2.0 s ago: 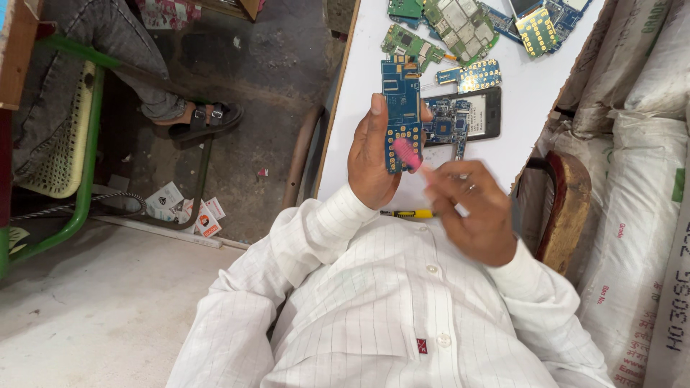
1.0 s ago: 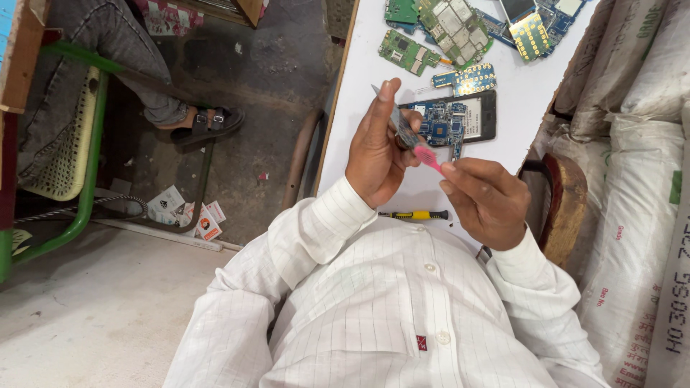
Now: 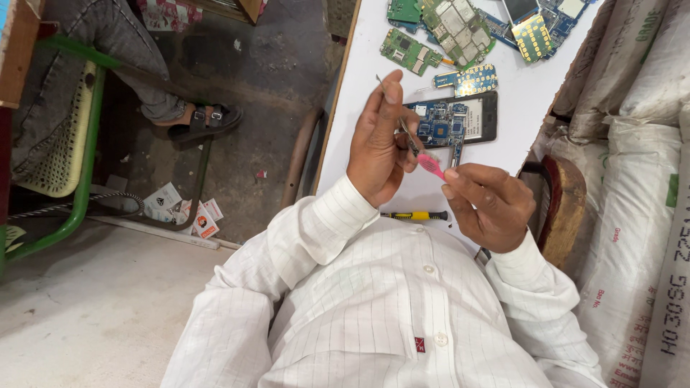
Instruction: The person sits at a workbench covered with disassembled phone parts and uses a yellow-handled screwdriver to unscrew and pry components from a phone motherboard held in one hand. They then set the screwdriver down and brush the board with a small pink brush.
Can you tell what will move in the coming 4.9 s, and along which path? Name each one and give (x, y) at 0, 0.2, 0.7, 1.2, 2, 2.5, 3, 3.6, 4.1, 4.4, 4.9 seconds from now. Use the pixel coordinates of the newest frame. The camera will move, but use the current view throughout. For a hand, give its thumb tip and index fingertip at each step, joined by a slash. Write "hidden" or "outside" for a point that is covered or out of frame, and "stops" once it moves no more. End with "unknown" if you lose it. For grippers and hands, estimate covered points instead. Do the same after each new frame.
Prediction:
blue phone motherboard with keypad contacts: (405, 129) (397, 112) (392, 114) (383, 108) (407, 134) (407, 132) (404, 140) (414, 166) (415, 166) (429, 162) (433, 166)
small pink brush: (443, 177) (444, 170) (444, 170) (444, 166) (439, 177) (445, 174) (455, 168) (463, 140) (503, 144) (492, 176) (480, 184)
left hand: (393, 91)/(405, 70) (410, 100)/(381, 54) (409, 114)/(343, 45) (406, 105)/(318, 33) (391, 87)/(434, 72) (389, 88)/(431, 69) (379, 96)/(426, 78) (400, 116)/(448, 111) (405, 117)/(444, 117) (423, 118)/(443, 134) (420, 134)/(432, 128)
right hand: (443, 186)/(448, 173) (446, 180)/(451, 164) (441, 182)/(448, 166) (448, 180)/(448, 160) (446, 184)/(436, 173) (458, 178)/(450, 170) (469, 178)/(464, 167) (472, 152)/(467, 136) (504, 156)/(506, 136) (468, 176)/(459, 160) (444, 181)/(446, 179)

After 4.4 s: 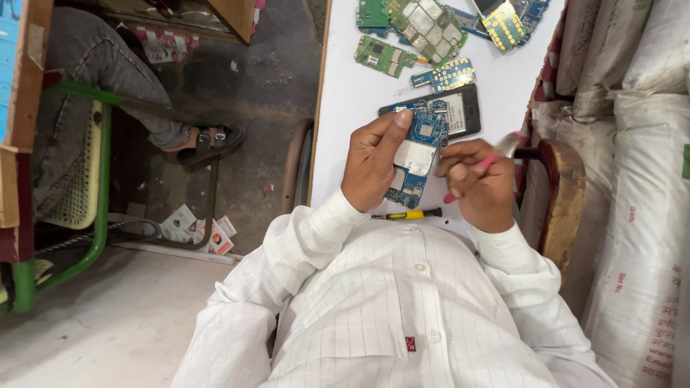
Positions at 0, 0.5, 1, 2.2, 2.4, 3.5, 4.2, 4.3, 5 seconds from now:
blue phone motherboard with keypad contacts: (415, 160) (423, 162) (424, 167) (425, 168) (425, 168) (422, 171) stops
small pink brush: (483, 166) (474, 176) stops
left hand: (403, 117)/(427, 130) (403, 133)/(417, 124) (408, 145)/(414, 133) (406, 141)/(410, 140) (405, 140)/(410, 139) (401, 144)/(406, 144) (401, 144)/(407, 141) (403, 146)/(406, 142) (401, 144)/(403, 146)
right hand: (458, 169)/(449, 154) (437, 176)/(440, 174) (438, 181)/(442, 178) stops

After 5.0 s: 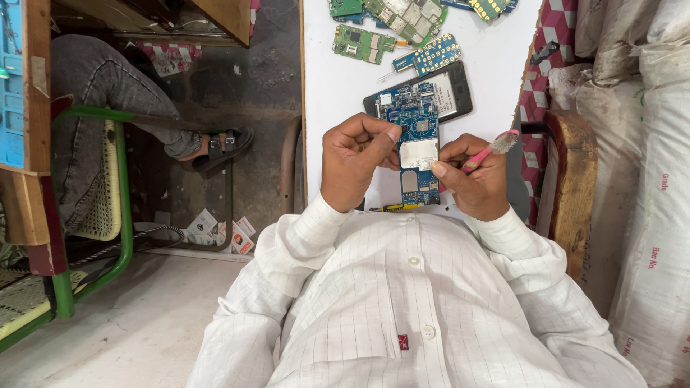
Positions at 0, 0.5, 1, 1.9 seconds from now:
small pink brush: (478, 160) (475, 159) (481, 154) (463, 151)
right hand: (439, 167)/(442, 163) (437, 167)/(440, 163) (441, 162)/(444, 160) (482, 148)/(443, 124)

